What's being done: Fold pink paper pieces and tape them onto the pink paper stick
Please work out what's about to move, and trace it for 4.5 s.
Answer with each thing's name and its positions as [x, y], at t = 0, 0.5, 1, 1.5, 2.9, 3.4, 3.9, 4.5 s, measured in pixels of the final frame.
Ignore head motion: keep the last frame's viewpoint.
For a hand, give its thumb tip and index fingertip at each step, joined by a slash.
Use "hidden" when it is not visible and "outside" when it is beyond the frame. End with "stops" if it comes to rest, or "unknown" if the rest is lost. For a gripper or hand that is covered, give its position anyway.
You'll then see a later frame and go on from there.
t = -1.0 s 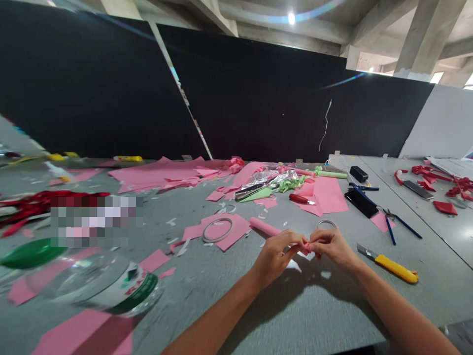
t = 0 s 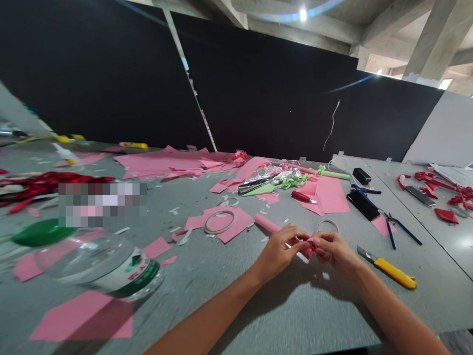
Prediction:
pink paper stick: [276, 231] [268, 238] [268, 238] [265, 236] [260, 232] stops
thin tape roll: [328, 229] [328, 229] [328, 229] [328, 229] [315, 231] [311, 236] [313, 235] [317, 232]
left hand: [310, 242]/[312, 243] [310, 245]/[313, 244] [312, 249]/[315, 246] [307, 234]/[307, 231] [304, 240]/[309, 240] [305, 254]/[308, 256] stops
right hand: [312, 240]/[311, 249] [311, 244]/[315, 252] [311, 243]/[317, 251] [302, 256]/[299, 240] [320, 240]/[317, 239] [323, 237]/[313, 233] [322, 223]/[321, 216] [329, 222]/[328, 216]

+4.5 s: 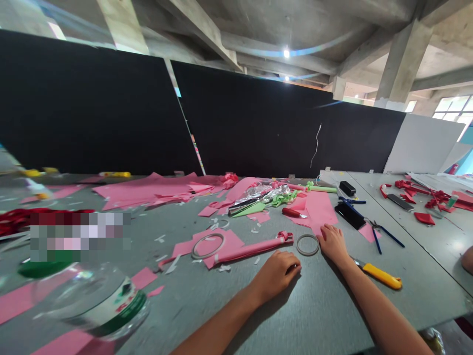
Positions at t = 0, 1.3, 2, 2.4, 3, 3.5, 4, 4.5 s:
pink paper square: hidden [298, 250] [304, 243] [303, 249] [299, 242] [301, 256] [302, 259] [300, 267]
left hand: [300, 266]/[301, 272] [290, 243]/[293, 244] [296, 266]/[299, 259] [298, 274]/[297, 256] [294, 254]/[296, 246] [301, 256]/[299, 242] [301, 252]/[299, 258] [297, 250]/[297, 255]
right hand: [320, 234]/[319, 229] [305, 239]/[296, 243] [305, 246]/[304, 246] [306, 251]/[304, 252] [309, 235]/[303, 250] [300, 249]/[297, 250] [298, 252]/[298, 253] [295, 259]/[291, 260]

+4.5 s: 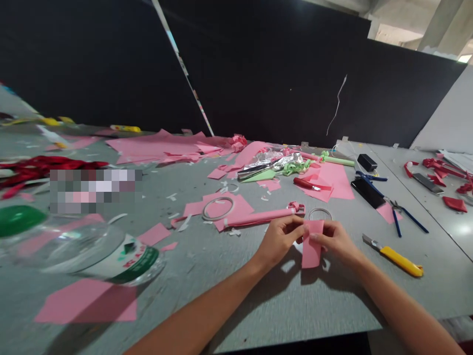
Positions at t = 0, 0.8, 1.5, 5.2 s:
pink paper square: [312, 244] [312, 244] [312, 245] [304, 235]
left hand: [311, 227]/[309, 231] [310, 228]/[309, 231] [310, 229]/[309, 231] [305, 216]/[299, 223]

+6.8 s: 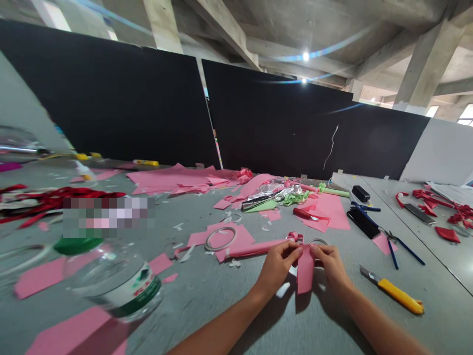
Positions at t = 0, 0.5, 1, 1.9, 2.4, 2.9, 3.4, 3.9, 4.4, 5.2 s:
pink paper square: [305, 268] [304, 268] [303, 264] [300, 256] [298, 253] [296, 248] [294, 246] [300, 253] [298, 250] [294, 246]
left hand: [305, 250]/[304, 254] [304, 248]/[303, 253] [301, 245]/[300, 249] [296, 238]/[296, 242] [292, 236]/[292, 242] [290, 233]/[289, 236] [288, 232]/[287, 235] [294, 237]/[294, 242] [293, 235]/[292, 240] [288, 231]/[287, 235]
right hand: [309, 245]/[304, 257] [310, 245]/[306, 261] [306, 249]/[303, 263] [302, 251]/[308, 270] [303, 252]/[307, 269] [302, 251]/[300, 268] [301, 254]/[299, 270] [302, 252]/[306, 268] [304, 250]/[305, 268] [299, 255]/[295, 271]

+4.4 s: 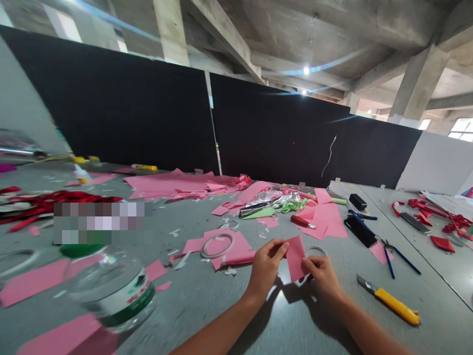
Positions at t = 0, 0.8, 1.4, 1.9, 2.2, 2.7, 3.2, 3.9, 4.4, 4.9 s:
pink paper square: [296, 258] [292, 254] [297, 265] [301, 273] [302, 277] [303, 280] [300, 277] [300, 278] [296, 267] [302, 256]
left hand: [291, 242]/[290, 248] [286, 238]/[285, 243] [294, 247]/[292, 253] [298, 253]/[296, 259] [300, 256]/[297, 264] [301, 258]/[297, 267] [299, 256]/[296, 264] [300, 256]/[296, 265] [294, 248]/[291, 256] [301, 253]/[297, 265]
right hand: [301, 258]/[302, 277] [297, 263]/[292, 280] [301, 259]/[298, 275] [305, 255]/[301, 272] [306, 254]/[301, 270] [306, 253]/[303, 268] [307, 252]/[301, 266] [306, 252]/[302, 269] [300, 258]/[298, 276] [307, 252]/[302, 265]

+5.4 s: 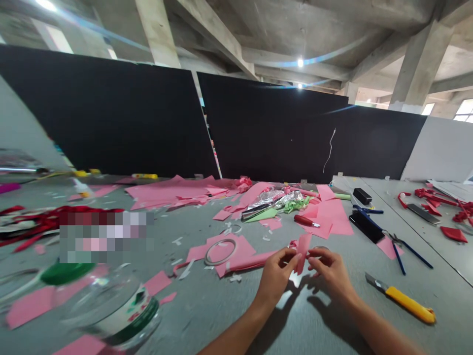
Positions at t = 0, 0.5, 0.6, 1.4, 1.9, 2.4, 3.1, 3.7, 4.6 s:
pink paper square: [302, 252] [309, 256] [315, 257] [306, 261] [305, 261] [306, 261] [303, 266] [306, 269] [310, 262]
right hand: [308, 257]/[306, 254] [308, 258]/[304, 258] [310, 258]/[308, 259] [311, 261]/[308, 263] [310, 261]/[307, 263] [310, 260]/[307, 263] [307, 259]/[309, 262] [307, 261]/[306, 267] [315, 254]/[315, 261]

